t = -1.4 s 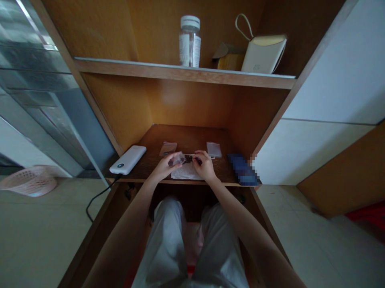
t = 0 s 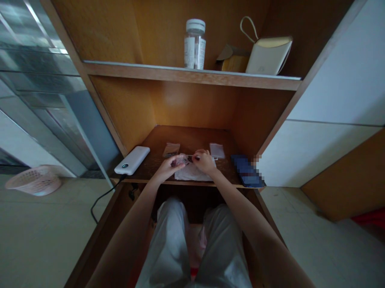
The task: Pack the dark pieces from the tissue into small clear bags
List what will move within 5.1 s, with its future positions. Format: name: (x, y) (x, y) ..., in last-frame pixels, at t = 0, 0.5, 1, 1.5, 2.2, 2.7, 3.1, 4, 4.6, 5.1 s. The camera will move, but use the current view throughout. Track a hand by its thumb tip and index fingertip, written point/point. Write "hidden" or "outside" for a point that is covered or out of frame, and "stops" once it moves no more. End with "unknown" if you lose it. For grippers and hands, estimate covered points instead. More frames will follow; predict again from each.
right hand: (194, 157)/(192, 159) (192, 161)/(191, 161) (192, 160)/(192, 161) (188, 153)/(186, 155) (189, 157)/(190, 159) (187, 153)/(184, 155) (182, 162)/(183, 162) (185, 151)/(183, 152) (186, 166)/(185, 166) (187, 155)/(187, 157)

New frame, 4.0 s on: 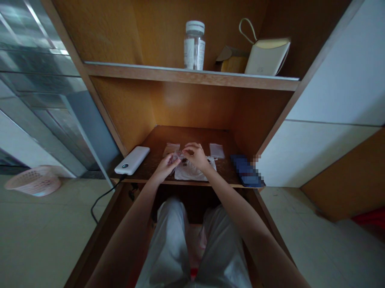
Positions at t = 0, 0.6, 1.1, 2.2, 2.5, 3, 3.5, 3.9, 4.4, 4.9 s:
small clear zip bag: (176, 158) (176, 157) (176, 157) (181, 154) (186, 153) (187, 154) (190, 158) (188, 165) (187, 168) (187, 169)
thin metal tweezers: (183, 152) (186, 154) (187, 155) hidden hidden hidden hidden (205, 158) stops
left hand: (181, 160)/(181, 155) (181, 160)/(182, 155) (181, 160)/(182, 155) (185, 160)/(181, 150) (191, 159)/(186, 149) (191, 160)/(187, 152) (191, 161)/(190, 157) (187, 159)/(189, 159) (185, 159)/(186, 161) (185, 159)/(185, 161)
right hand: (185, 151)/(183, 152) (186, 166)/(185, 166) (187, 155)/(187, 157) (189, 157)/(189, 157) (192, 156)/(190, 157) (196, 155)/(193, 157) (198, 154)/(196, 158) (194, 157)/(193, 161) (192, 160)/(191, 164) (192, 160)/(190, 162)

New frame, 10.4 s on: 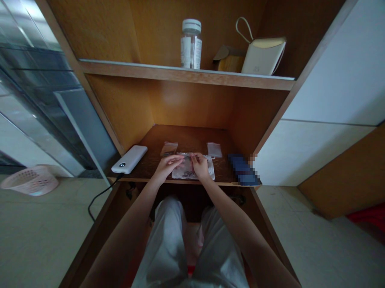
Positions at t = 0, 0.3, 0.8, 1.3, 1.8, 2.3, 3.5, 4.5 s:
small clear zip bag: (186, 163) (174, 148) (171, 149) stops
thin metal tweezers: (203, 157) (190, 155) (192, 156) (191, 156) (191, 157) (191, 157) (185, 156) (177, 157)
left hand: (183, 161)/(183, 159) (175, 147)/(173, 142) (176, 145)/(173, 141) (175, 150)/(173, 143) (174, 150)/(172, 143) (173, 148)/(175, 146) (183, 156)/(182, 159) (182, 157)/(181, 159)
right hand: (191, 154)/(190, 158) (190, 155)/(188, 157) (189, 158)/(186, 159) (188, 157)/(186, 160) (187, 157)/(186, 160) (188, 157)/(186, 160) (187, 157)/(186, 160) (209, 151)/(214, 147)

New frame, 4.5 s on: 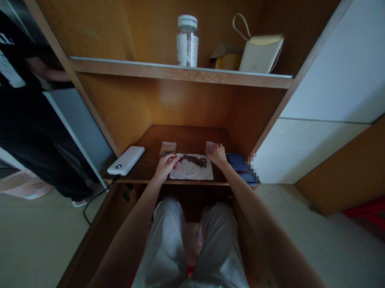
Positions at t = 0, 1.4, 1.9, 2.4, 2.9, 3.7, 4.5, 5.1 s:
small clear zip bag: (211, 147) (204, 140) (195, 150) (190, 148) (186, 155) (185, 157) (189, 154) (186, 153)
thin metal tweezers: (175, 157) (175, 158) (181, 155) (192, 157) (201, 156) (203, 158) stops
left hand: (181, 157)/(180, 159) (179, 156)/(179, 159) (173, 152)/(174, 153) (180, 147)/(182, 148) (184, 152)/(184, 154) (187, 157)/(189, 158) (190, 159)/(190, 161) (184, 156)/(186, 147)
right hand: (207, 151)/(212, 147) (202, 149)/(202, 151) (188, 160)/(186, 162) (185, 162)/(185, 162) (191, 157)/(187, 156) (190, 158)/(187, 159) (196, 156)/(195, 157) (189, 158)/(188, 155)

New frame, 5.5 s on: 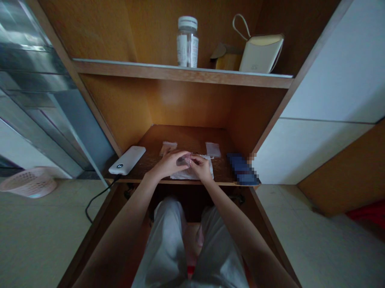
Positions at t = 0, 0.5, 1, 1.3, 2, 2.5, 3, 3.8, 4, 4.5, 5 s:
small clear zip bag: (184, 159) (180, 158) (176, 161) stops
thin metal tweezers: (205, 158) (197, 156) (193, 154) (204, 158) (207, 161) (190, 155) (205, 154) (190, 155) (188, 155) (204, 158) (189, 155)
left hand: (188, 166)/(192, 155) (186, 164)/(184, 154) (183, 165)/(183, 158) stops
right hand: (187, 160)/(186, 159) (194, 155)/(191, 157) (202, 152)/(199, 154) (204, 160)/(202, 160) (208, 165)/(208, 166) (188, 156)/(188, 158) (205, 154)/(203, 155) (190, 159)/(190, 159) (187, 156)/(185, 157) (208, 159)/(207, 160) (187, 158)/(186, 158)

